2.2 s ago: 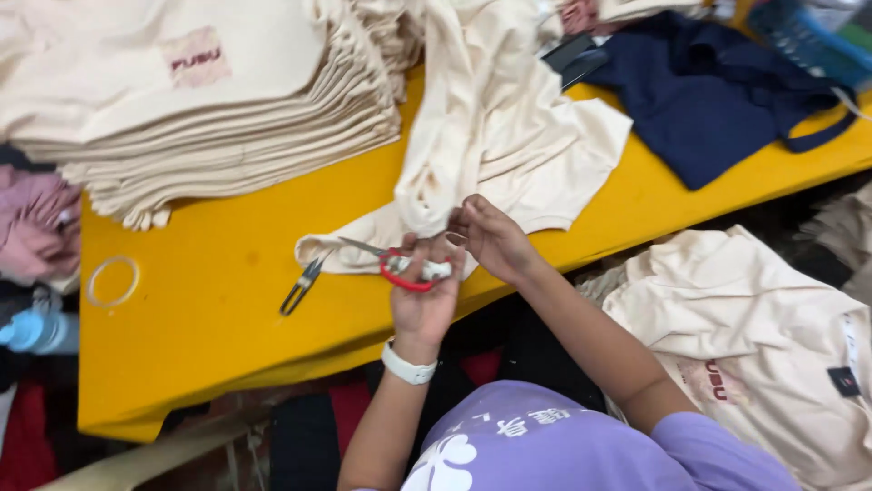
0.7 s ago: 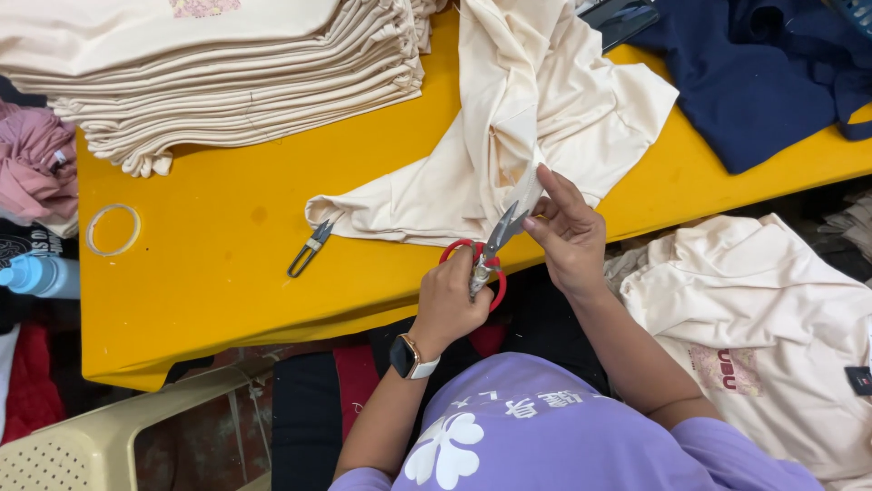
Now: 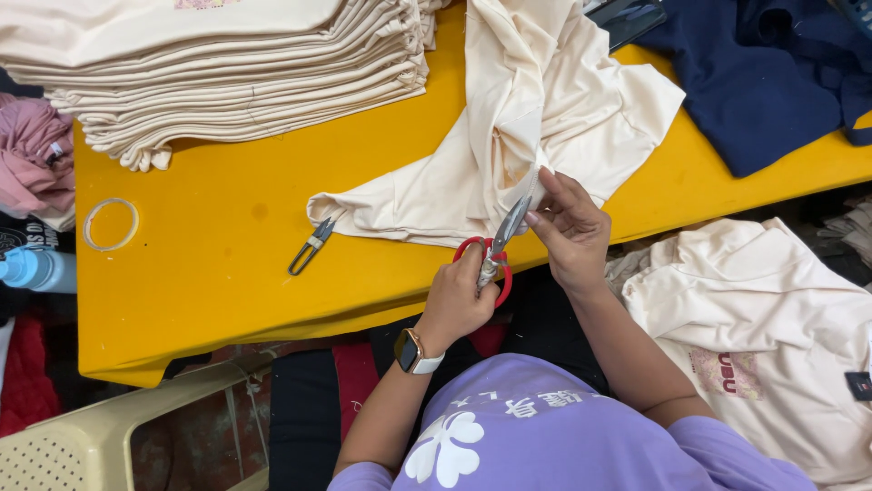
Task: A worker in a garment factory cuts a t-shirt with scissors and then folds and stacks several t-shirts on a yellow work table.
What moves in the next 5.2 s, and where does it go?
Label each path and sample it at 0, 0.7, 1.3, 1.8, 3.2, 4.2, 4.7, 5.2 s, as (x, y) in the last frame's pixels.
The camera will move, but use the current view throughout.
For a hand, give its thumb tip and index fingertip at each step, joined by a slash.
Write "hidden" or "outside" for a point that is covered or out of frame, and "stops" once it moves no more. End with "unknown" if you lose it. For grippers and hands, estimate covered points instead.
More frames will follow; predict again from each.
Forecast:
left hand: (487, 282)/(486, 266) (494, 277)/(491, 262) (499, 282)/(502, 260) stops

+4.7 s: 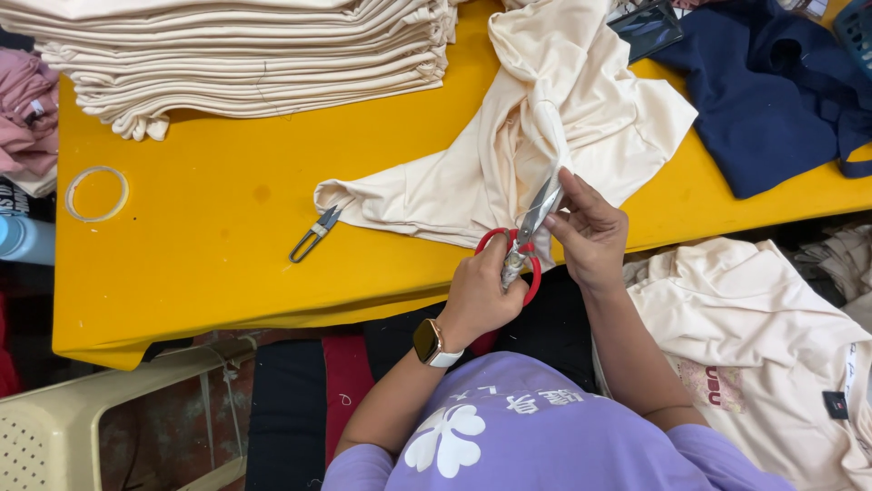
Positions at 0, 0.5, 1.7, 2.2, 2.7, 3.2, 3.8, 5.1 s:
red-handled scissors: (522, 243) (522, 244) (521, 242) (524, 237) (479, 225) (495, 264) (507, 261) (455, 267)
cream FUBU t-shirt: (542, 134) (542, 134) (542, 140) (540, 142) (538, 146) (541, 145) (540, 146) (538, 155)
left hand: (517, 284)/(512, 262) (517, 283)/(512, 262) (520, 281)/(519, 256) (523, 276)/(522, 250) (510, 246)/(488, 228) (497, 299)/(488, 277) (506, 299)/(505, 277) (482, 286)/(468, 276)
right hand: (542, 219)/(570, 172) (544, 218)/(567, 175) (533, 222)/(557, 172) (530, 228)/(554, 179) (522, 242)/(527, 203) (527, 233)/(542, 195) (533, 235)/(551, 201) (508, 236)/(510, 225)

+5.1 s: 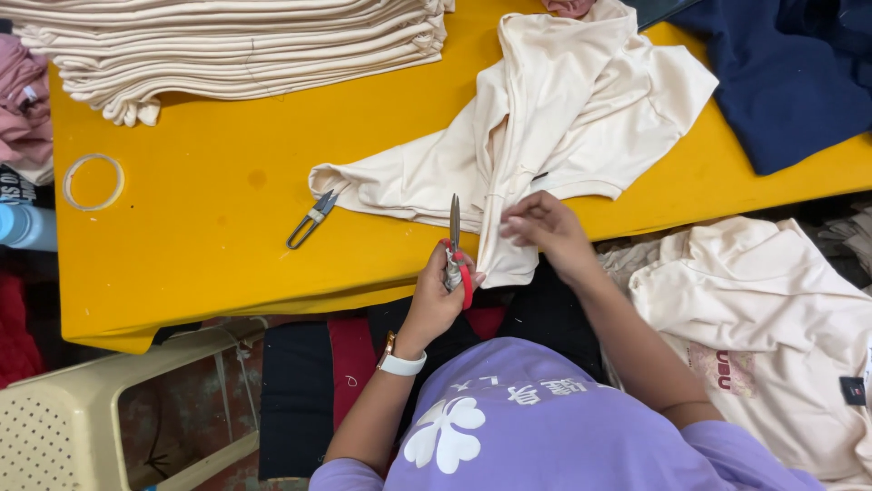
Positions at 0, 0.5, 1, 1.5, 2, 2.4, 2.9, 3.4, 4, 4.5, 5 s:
red-handled scissors: (455, 254) (470, 268) (498, 257) (502, 252) (506, 250) (511, 251) (517, 250) (517, 251) (521, 246) stops
left hand: (483, 273)/(469, 262) (483, 294)/(472, 279) (497, 287)/(488, 269) (494, 282)/(491, 261) (499, 284)/(496, 264) (501, 286)/(500, 264) (510, 287)/(507, 263) (512, 286)/(506, 264) (516, 283)/(510, 258) (519, 285)/(513, 262) (518, 283)/(520, 260)
right hand: (511, 220)/(514, 209) (512, 214)/(517, 186) (536, 225)/(555, 181) (533, 223)/(555, 180) (539, 219)/(556, 183) (546, 219)/(562, 186) (547, 226)/(568, 181) (553, 216)/(576, 175) (555, 216)/(580, 172) (555, 214)/(580, 173) (560, 209)/(584, 172)

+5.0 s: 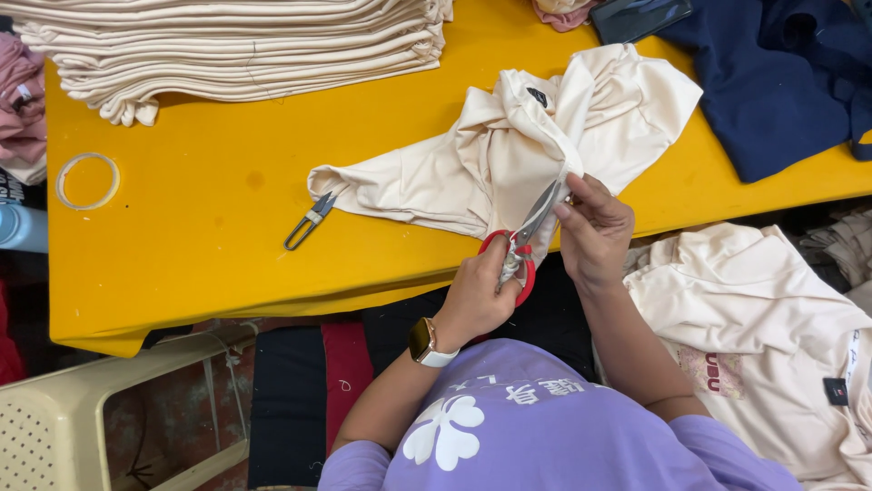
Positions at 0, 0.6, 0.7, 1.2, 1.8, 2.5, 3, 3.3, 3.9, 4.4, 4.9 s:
red-handled scissors: (522, 243) (523, 242) (521, 242) (521, 240) (520, 239) (524, 234) (526, 231) (531, 225) (499, 199) (516, 244) (537, 232)
left hand: (513, 282)/(515, 260) (514, 281)/(515, 260) (513, 280)/(512, 259) (512, 279)/(518, 256) (514, 276)/(517, 253) (523, 272)/(518, 247) (524, 272)/(521, 248) (533, 268)/(527, 240) (541, 226)/(514, 195) (521, 276)/(509, 253) (532, 269)/(526, 249)

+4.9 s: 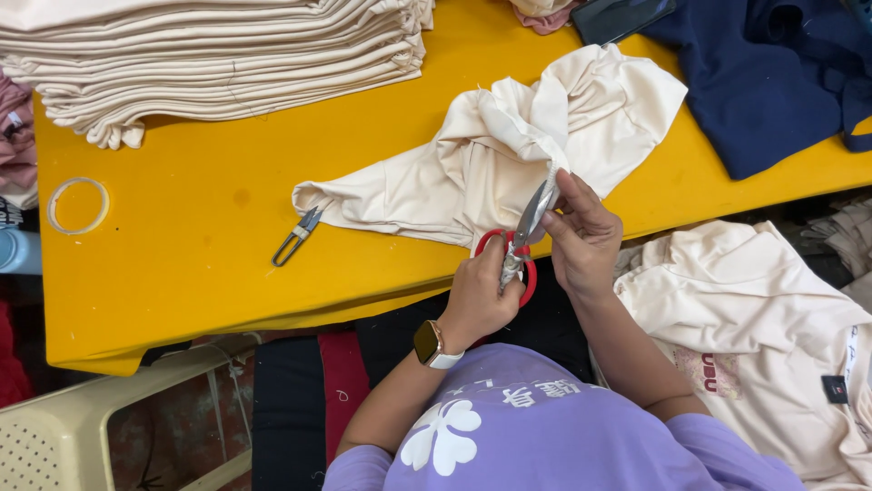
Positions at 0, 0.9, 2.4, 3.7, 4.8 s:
red-handled scissors: (519, 244) (244, 192) (174, 225) stops
cream FUBU t-shirt: (520, 150) (500, 177) (557, 196) (565, 210) (298, 65)
left hand: (517, 280)/(510, 261) (252, 201)/(235, 195) (466, 304)/(453, 282) (346, 320)/(348, 302) outside
right hand: (540, 217)/(569, 173) (595, 17)/outside (775, 213)/(783, 204) (846, 213)/(808, 182) unknown

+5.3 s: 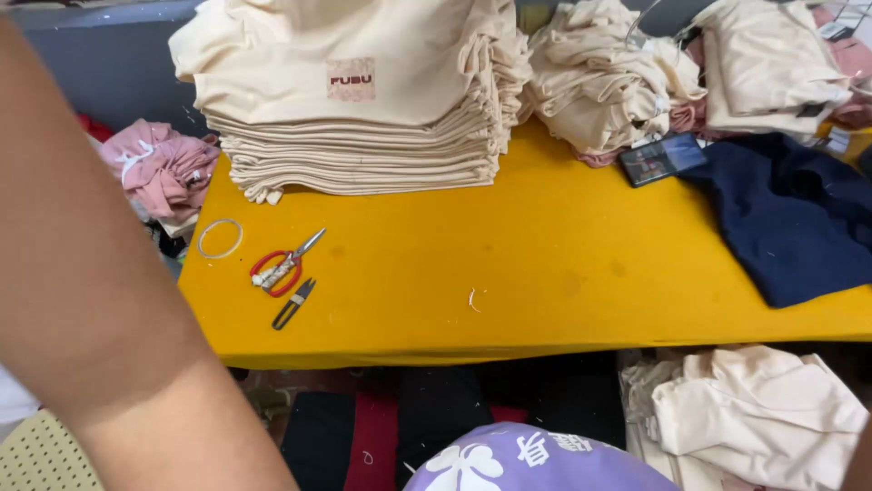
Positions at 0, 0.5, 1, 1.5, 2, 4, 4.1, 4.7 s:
cream FUBU t-shirt: (495, 160) (521, 167) (490, 220) (487, 207) (495, 199) (478, 215) (480, 227) (521, 212)

